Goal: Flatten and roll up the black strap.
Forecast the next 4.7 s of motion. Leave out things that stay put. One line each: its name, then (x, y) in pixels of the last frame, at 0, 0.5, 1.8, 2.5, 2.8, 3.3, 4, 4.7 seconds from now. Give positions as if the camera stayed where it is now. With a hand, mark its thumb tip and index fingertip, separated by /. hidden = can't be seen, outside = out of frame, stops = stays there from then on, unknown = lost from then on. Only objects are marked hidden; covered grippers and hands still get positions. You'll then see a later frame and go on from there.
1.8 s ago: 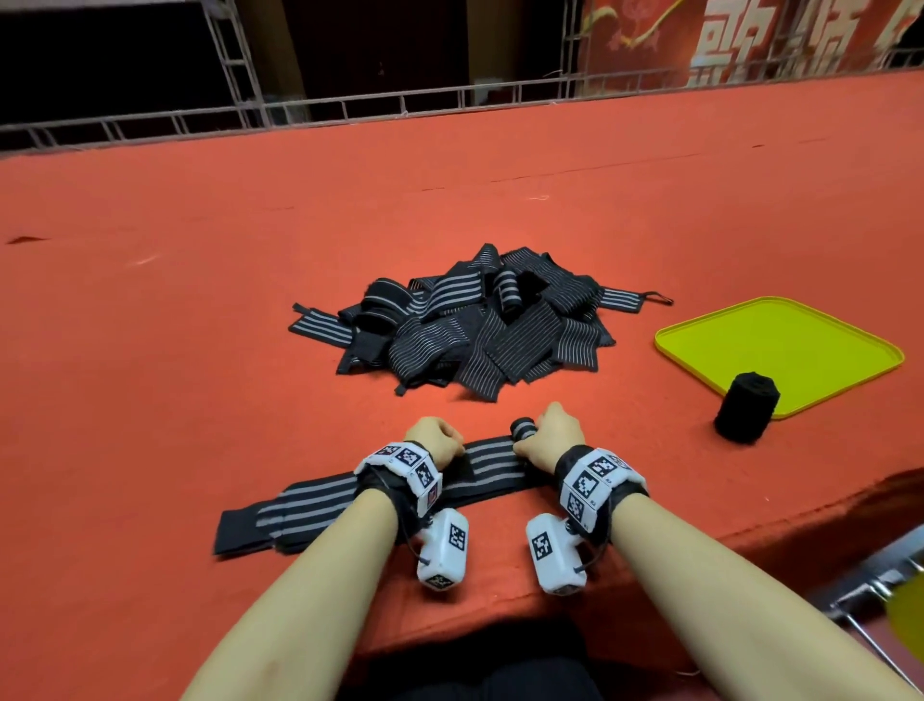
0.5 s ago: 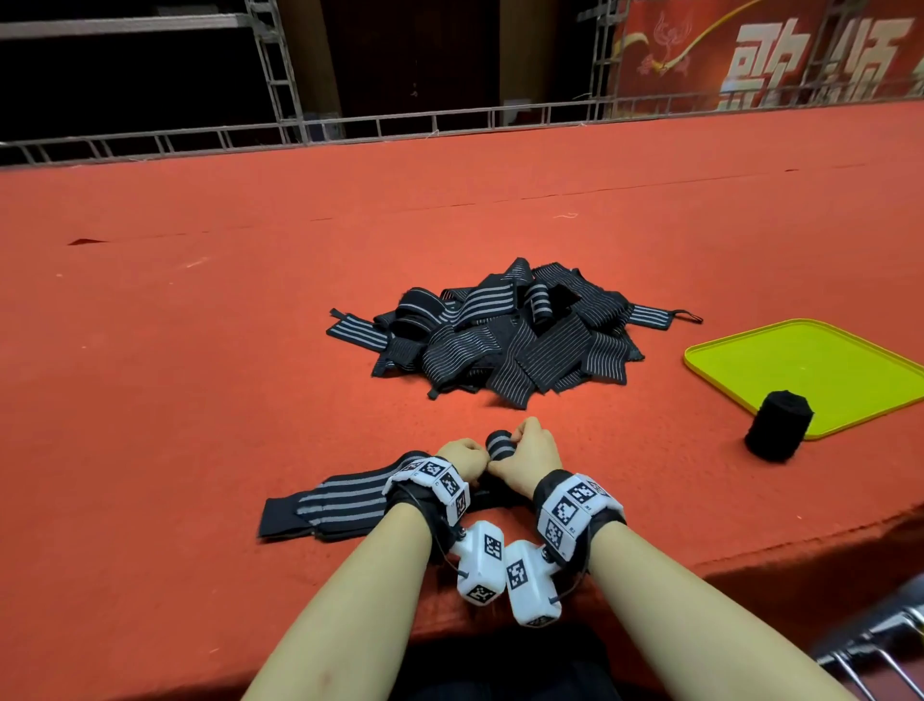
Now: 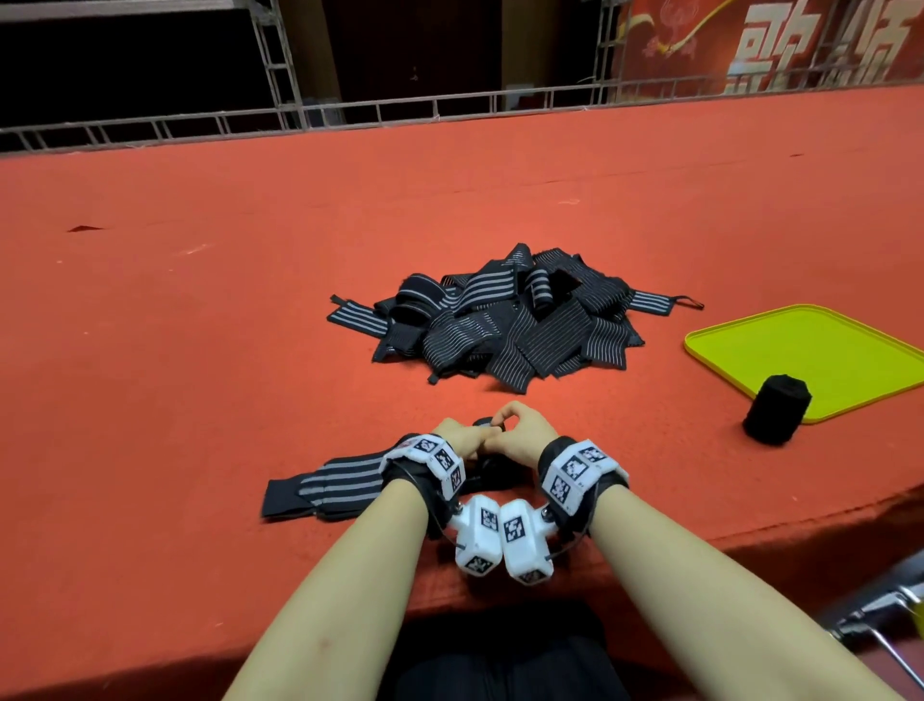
black strap with wide grey stripes: (375, 481) (463, 453) (433, 465) (405, 476) (398, 481) (390, 483) (377, 486) (363, 489)
left hand: (503, 434)/(481, 452) (464, 447)/(451, 432) (418, 448)/(406, 445) (352, 466)/(311, 475) (341, 476)/(305, 499) (324, 484)/(276, 497) (307, 489)/(277, 494) (307, 488)/(281, 493)
right hand: (486, 446)/(495, 428) (459, 448)/(493, 448) (475, 431)/(486, 446) (465, 428)/(486, 439) (467, 441)/(501, 423) (458, 457)/(495, 421) (439, 460)/(472, 452) (411, 461)/(449, 439)

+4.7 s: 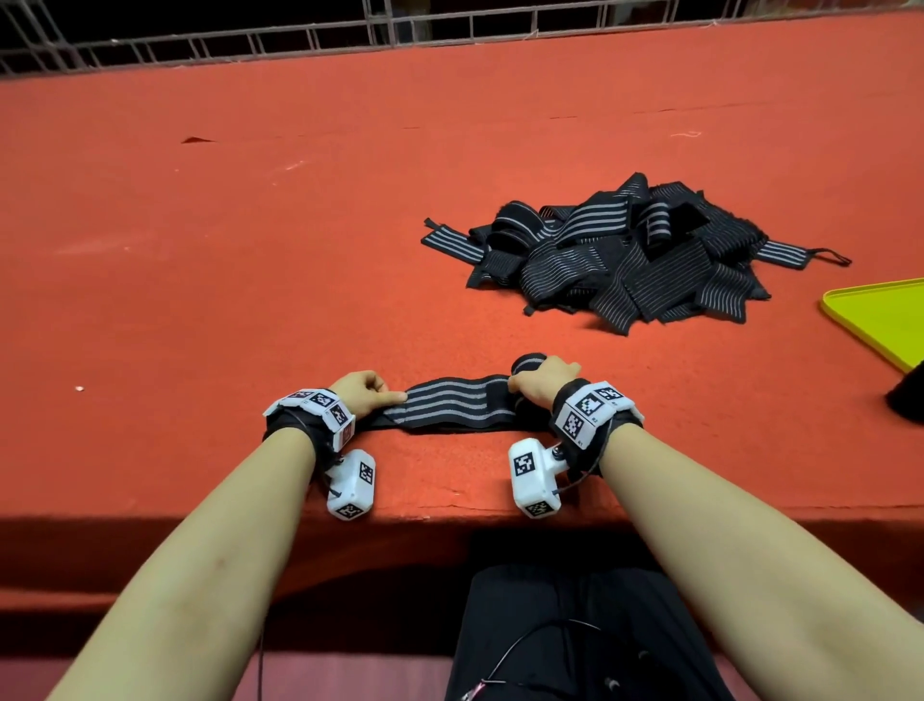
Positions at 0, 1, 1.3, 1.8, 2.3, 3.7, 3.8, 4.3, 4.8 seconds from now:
black strap with wide grey stripes: (459, 403) (444, 402) (448, 404) (440, 403) (430, 402) (411, 399) (404, 399) (405, 395) (455, 354)
left hand: (408, 395)/(385, 396) (381, 395)/(377, 394) (378, 392)/(376, 392) (376, 393)/(377, 391) (378, 394)/(378, 392) (389, 401)/(384, 392) (383, 402)/(381, 392) (382, 380)/(385, 388) (424, 356)/(423, 373)
right hand: (509, 384)/(545, 370) (477, 385)/(524, 366) (479, 382)/(521, 367) (461, 385)/(490, 385) (436, 387)/(461, 387) (390, 387)/(404, 397) (384, 378)/(403, 394) (382, 370)/(403, 385) (443, 325)/(438, 346)

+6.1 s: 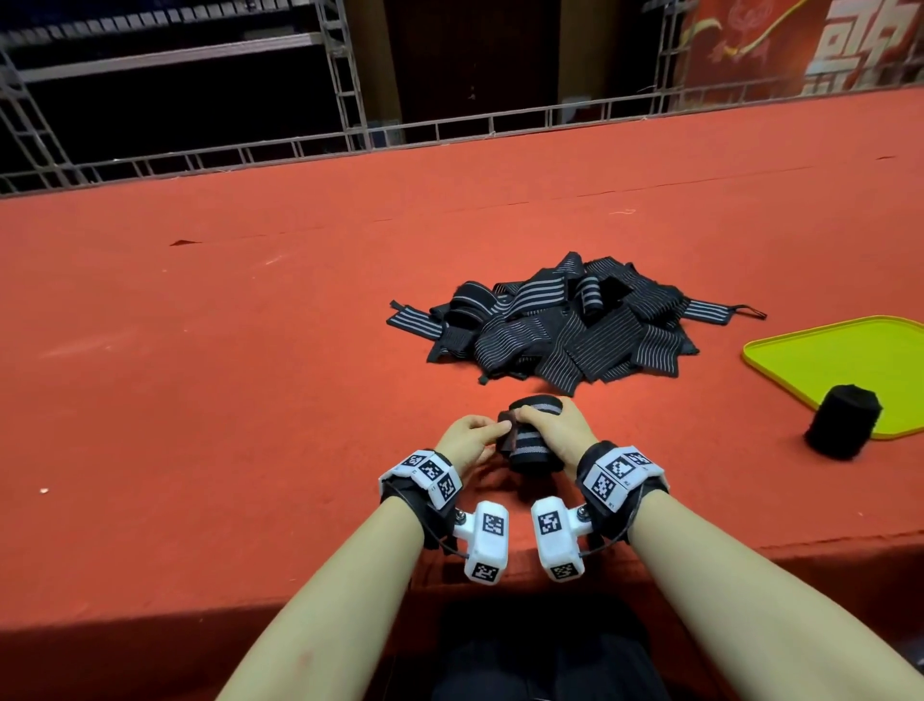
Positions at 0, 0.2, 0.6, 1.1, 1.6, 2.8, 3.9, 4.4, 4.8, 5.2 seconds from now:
black strap with wide grey stripes: (530, 437) (537, 431) (554, 427) (634, 406) (686, 400) (772, 383) (766, 391) stops
small rolled black strap: (843, 422) (843, 422) (843, 422) (843, 422) (843, 422) (843, 422) (814, 392) (817, 392) (816, 403) (818, 402)
left hand: (509, 425)/(499, 431) (527, 428)/(530, 420) (550, 425)/(541, 410) (677, 435)/(642, 405) (684, 426)/(694, 400) (782, 404)/(756, 366) (775, 415)/(751, 373) (770, 416)/(746, 378) (792, 419)/(750, 395) (781, 427)/(752, 387)
right hand: (513, 415)/(520, 419) (516, 411)/(528, 410) (531, 407)/(531, 405) (632, 385)/(619, 388) (653, 406)/(651, 389) (786, 434)/(782, 418) (804, 391)/(843, 398) (801, 400)/(832, 398) (787, 421)/(801, 404) (776, 417)/(805, 402)

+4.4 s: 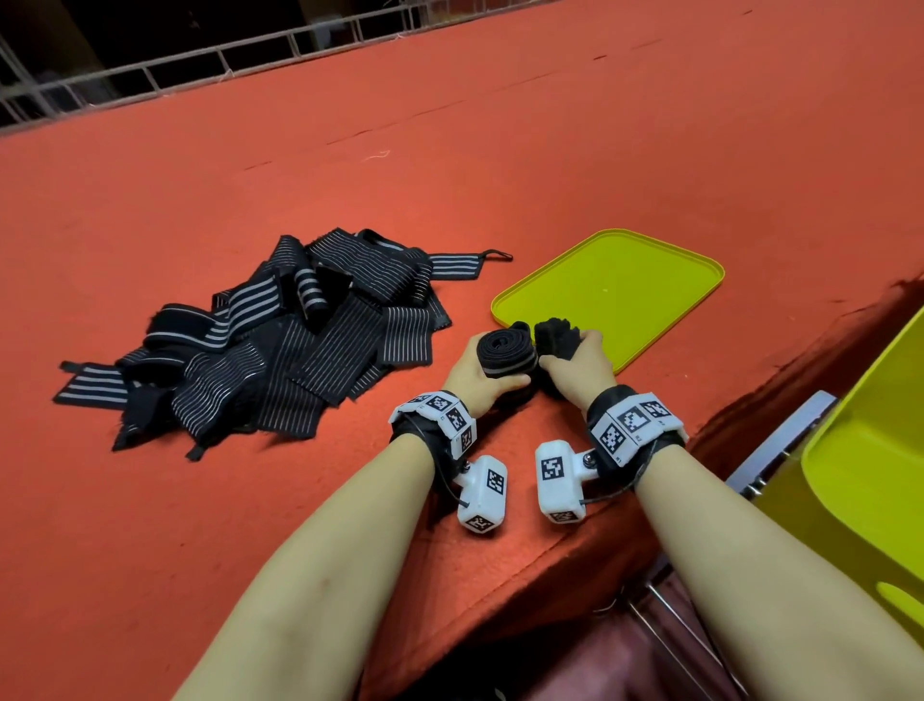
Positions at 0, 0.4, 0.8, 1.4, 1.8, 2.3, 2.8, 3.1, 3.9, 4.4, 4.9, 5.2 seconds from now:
small rolled black strap: (554, 344) (553, 360) (554, 358) (560, 366) (561, 377) stops
black pinstriped strap: (341, 348) (341, 348) (341, 348) (341, 348) (341, 348) (341, 348) (341, 348) (332, 350) (251, 389) (85, 553) outside (54, 616)
black pinstriped strap with velcro patch: hidden hidden hidden hidden hidden hidden (298, 367) (282, 390) (49, 487) outside outside outside
left hand: (522, 383)/(496, 343) (538, 383)/(505, 359) (531, 395)/(501, 353) (527, 384)/(479, 337) (536, 382)/(477, 335) (405, 357)/(395, 351) (284, 404)/(250, 408) (290, 406)/(288, 407) (118, 484)/(117, 486) (65, 597)/(34, 521) (87, 595)/(80, 488) (96, 575)/(74, 576)
right hand: (543, 357)/(571, 343) (533, 388)/(544, 362) (522, 389)/(546, 358) (536, 385)/(558, 334) (576, 336)/(575, 322) (483, 275)/(482, 268) (330, 385)/(345, 373) (309, 410)/(337, 362) (296, 400)/(286, 396) (169, 485)/(154, 493) (103, 452)/(55, 472) (212, 390)/(172, 400)

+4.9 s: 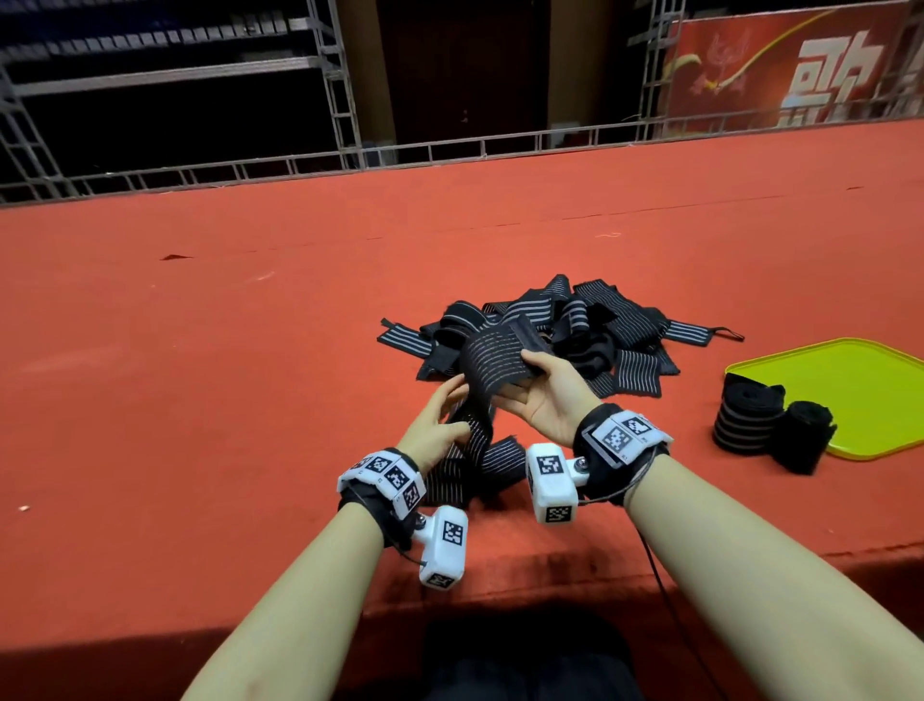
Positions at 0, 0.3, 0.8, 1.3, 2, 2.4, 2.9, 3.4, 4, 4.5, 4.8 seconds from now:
black pinstriped strap: (498, 361) (533, 409) (525, 396) (500, 505) (497, 514) stops
black pinstriped strap with velcro patch: (462, 426) (482, 401) (482, 401) (482, 401) (482, 389) (460, 391) (434, 394) (445, 413) (432, 378) (400, 360) (413, 360)
left hand: (470, 433)/(470, 376) (464, 428)/(461, 421) (511, 422)/(513, 416) (417, 490)/(398, 494) (449, 426)/(450, 426) (440, 417)/(447, 421) (409, 382)/(426, 388) (440, 403)/(452, 422) (424, 392)/(434, 405) (409, 386)/(411, 390) (433, 369)/(437, 377)
right hand: (517, 354)/(497, 355) (571, 343)/(558, 339) (571, 362)/(559, 359) (630, 479)/(630, 476) (466, 440)/(462, 444) (482, 413)/(467, 426) (474, 404)/(478, 407) (464, 437)/(472, 428) (480, 384)/(470, 391) (506, 368)/(485, 391) (437, 393)/(441, 411)

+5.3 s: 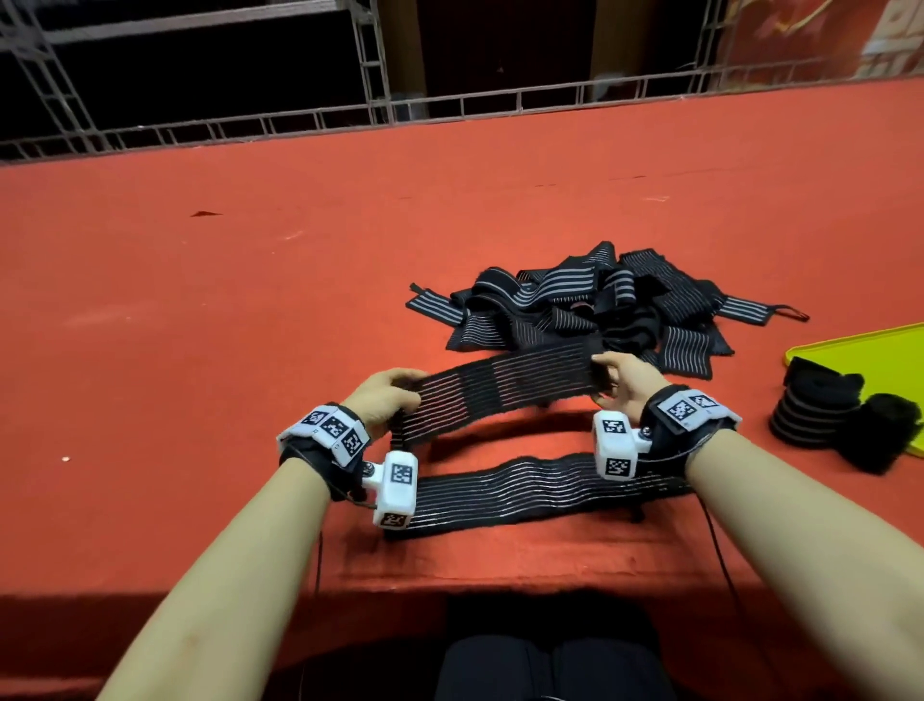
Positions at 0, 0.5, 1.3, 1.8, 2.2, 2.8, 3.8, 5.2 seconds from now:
black pinstriped strap: (531, 489) (531, 489) (531, 489) (531, 489) (538, 510) (541, 505) (543, 481) (552, 475)
black pinstriped strap with velcro patch: (498, 384) (535, 400) (547, 461) (539, 472) (539, 484) (540, 483) (542, 460) (551, 460)
left hand: (410, 411)/(432, 385) (404, 424)/(414, 421) (390, 469)/(417, 464) (398, 489)/(391, 479) (392, 506)/(383, 515) (405, 488)/(392, 490) (406, 457)/(398, 460) (524, 440)/(531, 441)
right hand: (592, 361)/(595, 356) (658, 373)/(658, 366) (674, 432)/(675, 439) (689, 442)/(689, 456) (727, 473)/(704, 462) (665, 444)/(678, 455) (677, 444)/(690, 425) (659, 446)/(665, 445)

